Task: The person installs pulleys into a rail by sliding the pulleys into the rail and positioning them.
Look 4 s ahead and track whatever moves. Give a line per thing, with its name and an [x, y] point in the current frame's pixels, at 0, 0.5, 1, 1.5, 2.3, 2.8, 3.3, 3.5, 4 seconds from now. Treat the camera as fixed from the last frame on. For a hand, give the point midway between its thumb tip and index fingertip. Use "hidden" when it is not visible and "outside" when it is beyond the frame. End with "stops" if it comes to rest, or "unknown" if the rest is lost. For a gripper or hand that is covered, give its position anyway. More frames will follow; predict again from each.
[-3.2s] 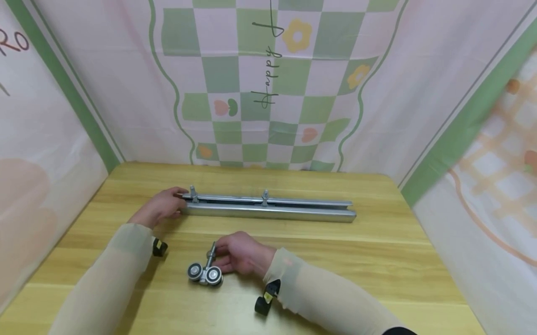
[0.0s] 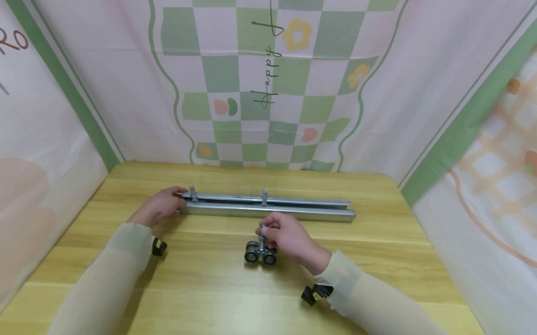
metal four-wheel pulley with bolt: [261, 250] [268, 251] [269, 253] [270, 253] [279, 252] [296, 251] [315, 248] [320, 247] [330, 245]
right hand: [272, 228] [279, 235] [279, 243] [279, 245] [290, 245] [308, 242] [327, 238] [334, 237] [344, 232]

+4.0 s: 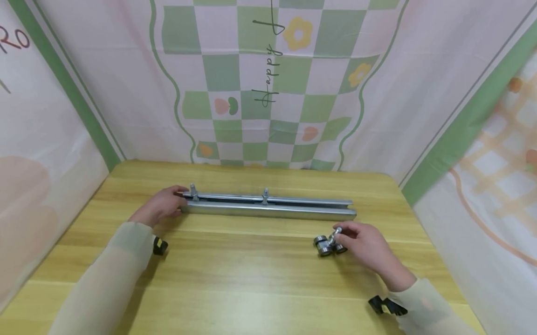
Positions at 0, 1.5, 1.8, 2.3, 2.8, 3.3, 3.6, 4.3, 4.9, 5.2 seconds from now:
metal four-wheel pulley with bolt: [331, 244] [358, 234] [368, 228] [377, 222] [376, 217] [366, 215] [363, 213] [356, 211] [343, 206] [341, 207]
right hand: [345, 231] [378, 220] [387, 218] [396, 210] [395, 207] [384, 203] [377, 202] [369, 195] [356, 194] [354, 195]

